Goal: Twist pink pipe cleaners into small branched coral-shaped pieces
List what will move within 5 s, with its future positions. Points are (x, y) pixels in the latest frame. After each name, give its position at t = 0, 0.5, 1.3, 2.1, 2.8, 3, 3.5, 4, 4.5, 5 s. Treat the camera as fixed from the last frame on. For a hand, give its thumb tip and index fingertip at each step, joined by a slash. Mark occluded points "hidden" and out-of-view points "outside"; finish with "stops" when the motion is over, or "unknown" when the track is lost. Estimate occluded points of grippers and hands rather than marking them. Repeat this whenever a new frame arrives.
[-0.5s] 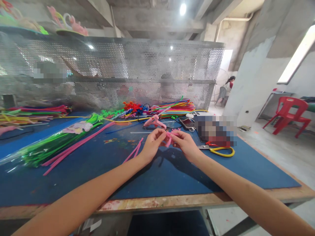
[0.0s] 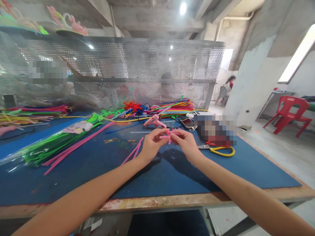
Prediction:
twisted pink pipe cleaner piece: (168, 136) (167, 135) (168, 141) (168, 141) (170, 139) (168, 141) (170, 142) (166, 133) (165, 132) (163, 133)
left hand: (170, 138)/(169, 131) (169, 136)/(168, 135) (169, 136)/(168, 138) (170, 137)/(169, 139) (171, 139)/(169, 141) (170, 140)/(168, 142) (171, 144)/(170, 146) (162, 130)/(166, 132) (167, 133)/(167, 138) (169, 135)/(166, 141)
right hand: (170, 134)/(169, 135) (168, 137)/(167, 139) (170, 139)/(168, 142) (170, 140)/(168, 140) (170, 140)/(167, 133) (171, 141)/(168, 142) (169, 145)/(172, 148) (170, 135)/(170, 136) (167, 138)/(167, 143) (169, 140)/(168, 145)

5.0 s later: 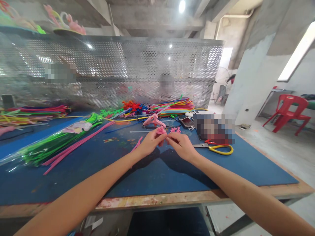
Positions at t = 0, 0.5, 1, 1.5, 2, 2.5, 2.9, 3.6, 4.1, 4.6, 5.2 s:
twisted pink pipe cleaner piece: (161, 132) (163, 142) (165, 133) (165, 140) (167, 140) (160, 138) (163, 141) (167, 139) (167, 138) stops
left hand: (167, 134)/(165, 140) (167, 144)/(164, 150) (161, 127)/(169, 142) (166, 139)/(162, 143) (162, 139)/(164, 140) (159, 127)/(164, 138) (166, 140)/(163, 140) (164, 144)/(166, 147) (167, 140)/(166, 140) (160, 129)/(162, 127) (179, 168)/(181, 137)
right hand: (168, 139)/(166, 144) (168, 145)/(173, 148) (173, 134)/(170, 136) (171, 140)/(166, 140) (168, 141)/(170, 144) (169, 138)/(167, 141) (169, 140)/(167, 141) (166, 142)/(168, 146) (167, 139)/(168, 143) (170, 133)/(172, 134) (168, 131)/(163, 123)

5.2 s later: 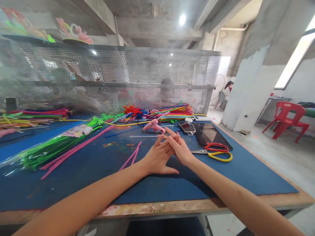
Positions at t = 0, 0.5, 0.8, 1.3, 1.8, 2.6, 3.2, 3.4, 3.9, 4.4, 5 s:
V-folded pink pipe cleaner: (133, 155) (133, 155) (133, 155) (117, 166) (115, 138) (126, 134) (126, 135) (126, 134) (133, 130) (134, 129) (142, 131)
left hand: (179, 175)/(181, 142) (174, 159)/(178, 146) (154, 144)/(152, 143) (129, 146)/(129, 147) (126, 145)/(129, 144) (130, 142)/(129, 143) (133, 146)/(133, 143) (133, 146)/(131, 143) (138, 139)/(137, 139) (139, 137)/(140, 137) (145, 139)/(145, 140)
right hand: (169, 137)/(164, 128) (172, 135)/(173, 147) (171, 143)/(170, 139) (127, 161)/(126, 161) (123, 146)/(123, 146) (128, 134)/(131, 138) (128, 139)/(134, 138) (126, 139)/(133, 141) (136, 132)/(136, 136) (137, 133)/(136, 135) (178, 134)/(177, 135)

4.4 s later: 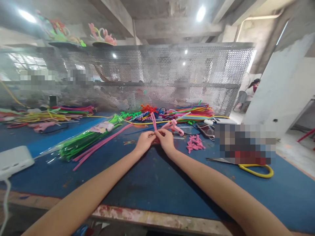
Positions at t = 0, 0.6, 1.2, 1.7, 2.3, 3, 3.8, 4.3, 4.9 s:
V-folded pink pipe cleaner: (155, 127) (164, 131) (189, 138) (184, 140) (184, 140) (188, 140) (189, 138) (189, 140) (193, 150)
left hand: (158, 136)/(159, 136) (165, 138)/(165, 139) (191, 147)/(190, 149) (191, 146)/(189, 147) (191, 147)/(191, 147) (191, 147)/(190, 146) (192, 144)/(190, 145) (193, 148)/(190, 147) (193, 145)/(189, 144)
right hand: (156, 132)/(155, 133) (200, 136)/(198, 137) (188, 152)/(191, 152) (189, 149)/(190, 151) (191, 149)/(193, 152) (193, 147)/(192, 151) (194, 146)/(192, 147) (194, 149)/(192, 150) (192, 150)/(188, 151)

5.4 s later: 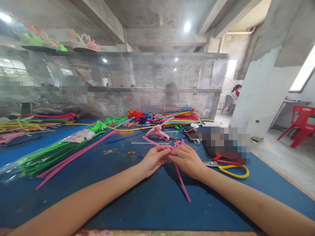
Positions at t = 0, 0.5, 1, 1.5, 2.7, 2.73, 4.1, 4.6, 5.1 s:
left hand: (171, 150)/(171, 148) (173, 150)/(174, 146) (173, 154)/(173, 152) (174, 161)/(169, 154) (173, 153)/(171, 151) (173, 153)/(171, 151) (175, 162)/(173, 157) (175, 155)/(170, 150) (173, 151)/(168, 148)
right hand: (172, 159)/(169, 159) (172, 159)/(169, 158) (173, 152)/(172, 153) (171, 157)/(173, 160) (172, 153)/(169, 153) (172, 153)/(170, 153) (176, 158)/(173, 160) (175, 156)/(169, 154) (176, 154)/(168, 147)

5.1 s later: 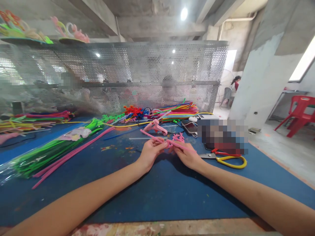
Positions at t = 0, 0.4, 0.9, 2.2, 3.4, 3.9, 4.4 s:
V-folded pink pipe cleaner: (168, 142) (168, 144) (169, 145) (171, 146) (171, 152) (172, 152) (172, 147)
left hand: (169, 145)/(165, 142) (170, 145)/(165, 142) (171, 146)/(165, 144) (165, 145)/(168, 144) (169, 145)/(168, 149) (172, 146)/(172, 146) (171, 147)/(178, 141)
right hand: (173, 147)/(165, 141) (173, 144)/(173, 147) (170, 148)/(170, 150) (170, 149)/(173, 153) (171, 148)/(171, 151) (172, 149)/(171, 149) (171, 148)/(175, 155)

